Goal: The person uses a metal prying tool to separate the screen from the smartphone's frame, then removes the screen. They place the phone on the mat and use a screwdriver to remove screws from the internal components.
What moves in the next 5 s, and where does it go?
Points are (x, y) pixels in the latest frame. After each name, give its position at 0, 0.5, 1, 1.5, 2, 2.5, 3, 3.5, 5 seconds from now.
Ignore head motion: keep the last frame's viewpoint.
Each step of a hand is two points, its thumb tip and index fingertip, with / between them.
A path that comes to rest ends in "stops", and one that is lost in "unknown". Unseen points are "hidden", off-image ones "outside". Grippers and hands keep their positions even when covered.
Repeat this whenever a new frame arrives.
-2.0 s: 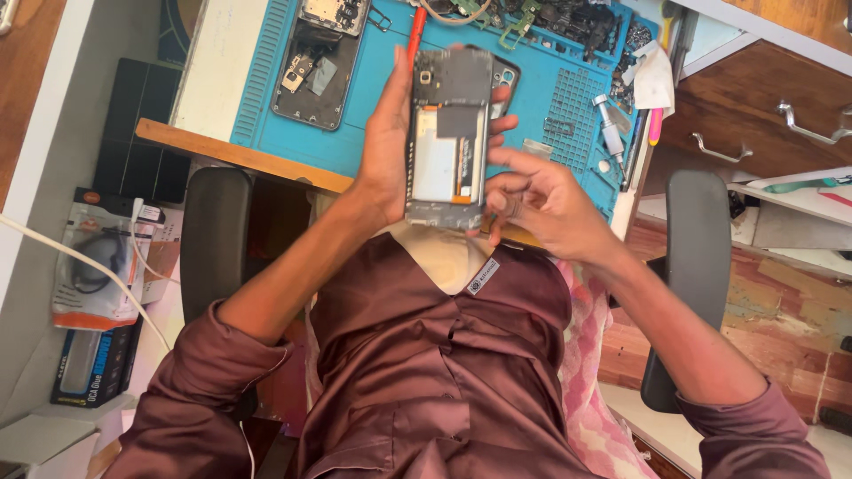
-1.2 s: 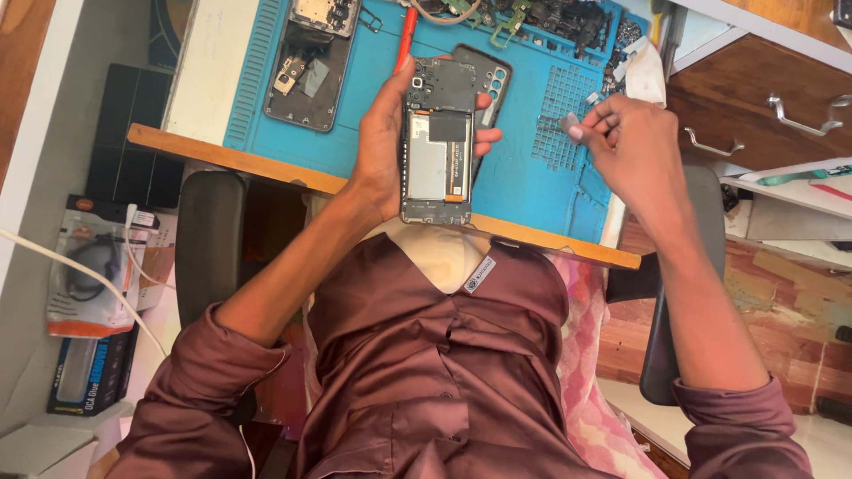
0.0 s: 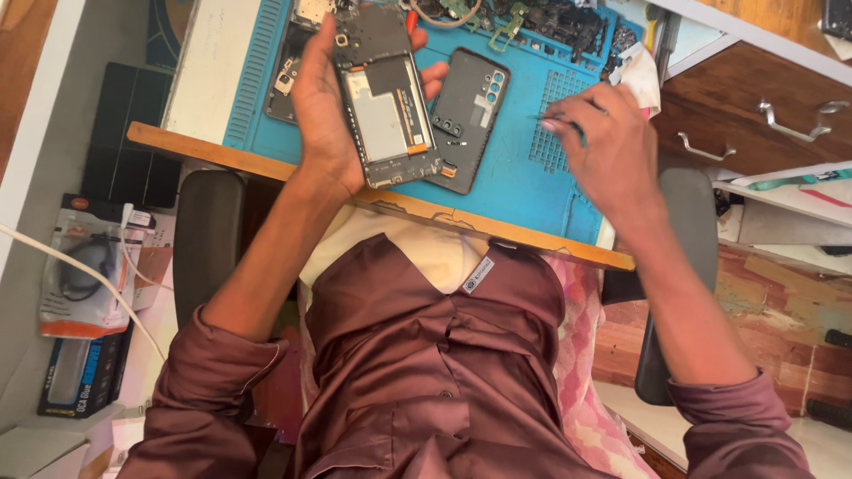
opened smartphone with exposed battery: (385, 97) (393, 103) (433, 130) (497, 107) (507, 116) (504, 133) stops
silver precision screwdriver: (601, 122) (601, 122) (601, 106) (602, 89) (601, 86) (603, 45) (597, 57) (582, 74) (592, 68)
dark grey phone back cover: (467, 120) (467, 120) (430, 47) (442, 92) stops
left hand: (321, 18)/(401, 12) (339, 21)/(402, 17) (418, 56)/(420, 45) (534, 85)/(491, 10) (536, 141)/(488, 26) (541, 153)/(500, 51) (535, 154)/(516, 57) (532, 149)/(515, 54) (532, 144)/(519, 68)
right hand: (548, 126)/(552, 114) (497, 147)/(495, 122) (537, 129)/(553, 93) (612, 115)/(607, 90) (596, 86)/(626, 37) (567, 63)/outside (570, 69)/outside (565, 81)/(573, 26) (619, 83)/(588, 7)

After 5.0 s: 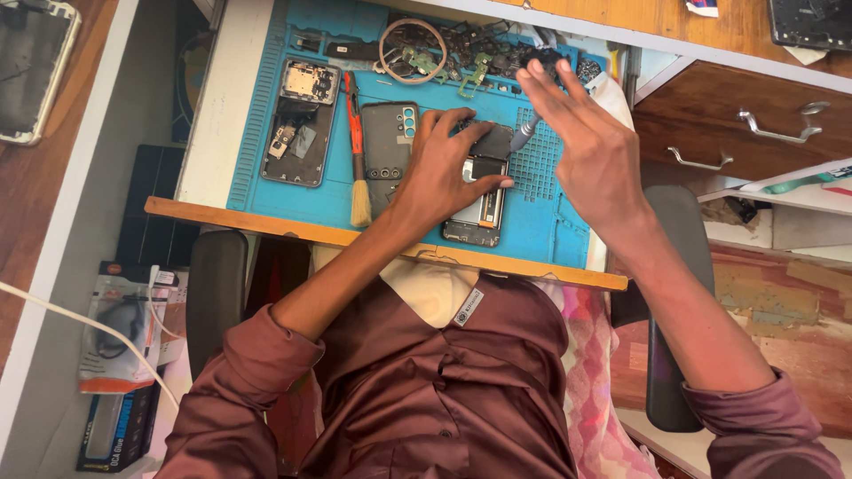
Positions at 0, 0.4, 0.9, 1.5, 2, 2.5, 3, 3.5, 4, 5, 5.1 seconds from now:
silver precision screwdriver: (528, 128) (526, 129) (524, 127) (530, 120) (519, 113) (505, 118) (498, 120) (496, 121) stops
red-handled brush: (357, 148) (357, 148) (357, 148) (357, 148) (357, 148) (357, 148) (351, 164) (355, 161) (332, 152) stops
left hand: (508, 189)/(487, 124) (507, 187)/(486, 124) (507, 187)/(486, 125) (507, 187)/(492, 135) (434, 161)/(426, 145) (398, 185)/(404, 161) (390, 111)/(405, 108) (403, 119)/(412, 97) (351, 116)/(362, 76) (468, 169)/(471, 147) (469, 169)/(472, 148)
right hand: (572, 130)/(526, 73) (565, 130)/(519, 76) (553, 134)/(515, 76) (528, 125)/(532, 60) (513, 125)/(530, 64) (501, 131)/(505, 67) (473, 135)/(484, 79) (476, 137)/(486, 76) (518, 123)/(487, 70) (524, 136)/(494, 77) (508, 130)/(492, 73)

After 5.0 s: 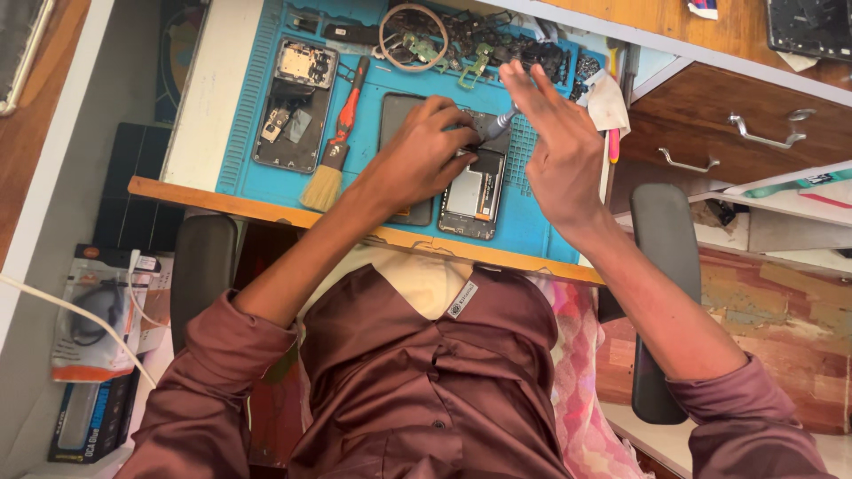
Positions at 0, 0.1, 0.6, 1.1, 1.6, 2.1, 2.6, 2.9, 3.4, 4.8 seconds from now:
silver precision screwdriver: (503, 120) (503, 115) (506, 119) (511, 112) (524, 105) (524, 104) (553, 88) (551, 90) (547, 94) (543, 85)
left hand: (472, 161)/(476, 139) (474, 161)/(477, 140) (474, 162)/(476, 142) (476, 162)/(477, 140) (471, 149)/(470, 135) (469, 149)/(472, 139) (466, 148)/(479, 132) (472, 143)/(485, 126) (477, 137)/(474, 121) (469, 179)/(481, 146)
right hand: (533, 129)/(510, 68) (518, 122)/(509, 63) (535, 121)/(515, 64) (526, 121)/(518, 59) (524, 108)/(539, 48) (524, 103)/(544, 46) (552, 83)/(582, 29) (549, 84)/(577, 33) (546, 89)/(568, 36) (517, 90)/(536, 43)

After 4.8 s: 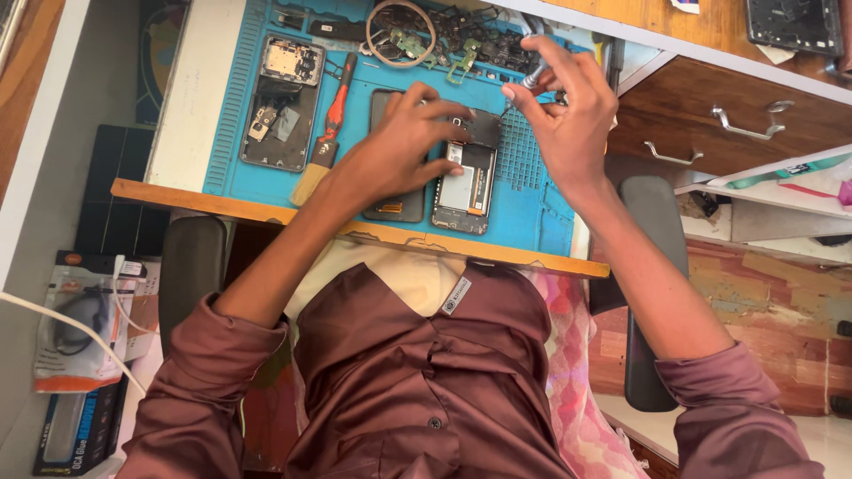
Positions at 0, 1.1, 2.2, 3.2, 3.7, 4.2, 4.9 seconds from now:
silver precision screwdriver: (531, 80) (526, 84) (525, 84) (513, 96) (509, 95) (509, 80) (485, 80)
left hand: (460, 176)/(471, 142) (458, 182)/(473, 146) (459, 183)/(470, 149) (465, 136)/(453, 129) (465, 136)/(452, 126) (412, 157)/(410, 142) (425, 162)/(424, 147)
right hand: (505, 86)/(524, 37) (544, 92)/(536, 33) (551, 99)/(533, 33) (510, 103)/(550, 41) (508, 102)/(545, 40) (507, 86)/(532, 27) (478, 89)/(479, 30)

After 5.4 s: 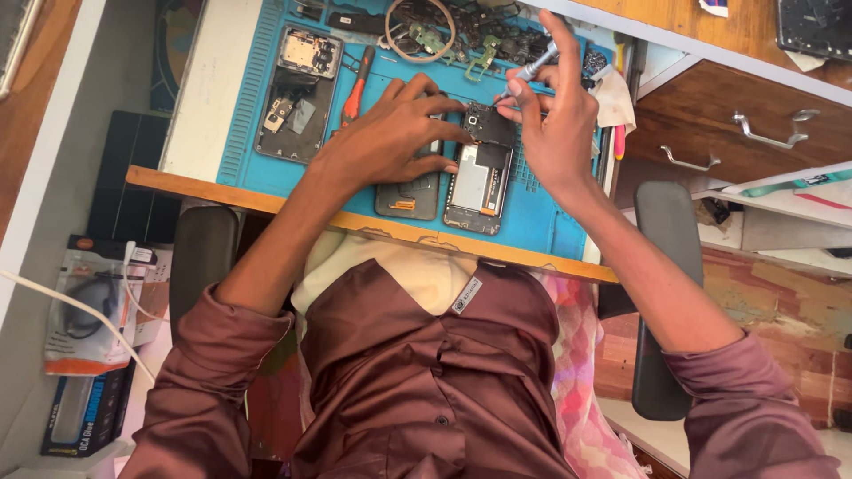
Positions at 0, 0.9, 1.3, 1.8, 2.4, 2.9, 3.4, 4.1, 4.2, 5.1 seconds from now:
silver precision screwdriver: (528, 71) (512, 73) (510, 75) (509, 76) (493, 87) (503, 79) (501, 82) (509, 82) (513, 78) (526, 75)
left hand: (452, 175)/(467, 143) (450, 177)/(466, 143) (450, 178)/(463, 145) (457, 193)/(470, 170) (463, 184)/(480, 154) (463, 182)/(479, 147) (464, 182)/(481, 146) (467, 167)/(461, 146) (466, 155)/(458, 137) (455, 126)/(448, 118)
right hand: (514, 81)/(549, 17) (489, 71)/(504, 29) (531, 69)/(513, 19) (553, 79)/(516, 20) (530, 94)/(483, 39) (547, 86)/(505, 23) (514, 80)/(500, 22) (516, 78)/(520, 26) (513, 82)/(518, 25) (525, 72)/(549, 20)

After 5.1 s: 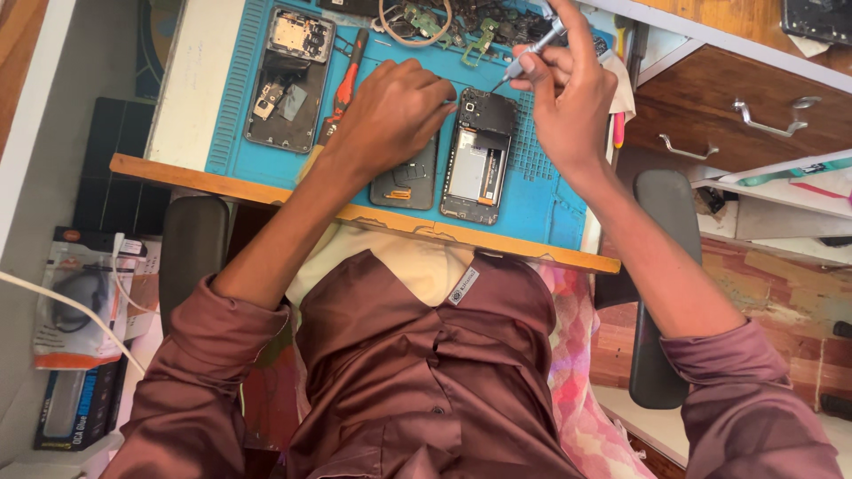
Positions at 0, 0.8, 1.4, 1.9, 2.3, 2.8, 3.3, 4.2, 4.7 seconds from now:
silver precision screwdriver: (527, 56) (527, 57) (527, 55) (528, 49) (537, 44) (509, 54) (499, 51) (491, 48) (483, 50)
left hand: (453, 110)/(445, 101) (454, 116)/(448, 99) (454, 118)/(450, 98) (482, 107)/(478, 83) (464, 107)/(440, 103) (426, 150)/(412, 143) (433, 152)/(427, 140) (469, 155)/(459, 118) (467, 154)/(457, 114)
right hand: (526, 52)/outside (524, 54)/(552, 5) (525, 52)/(557, 2) (526, 47)/outside (543, 42)/outside (508, 58)/(529, 1) (487, 56)/(502, 0) (489, 56)/outside (500, 54)/outside

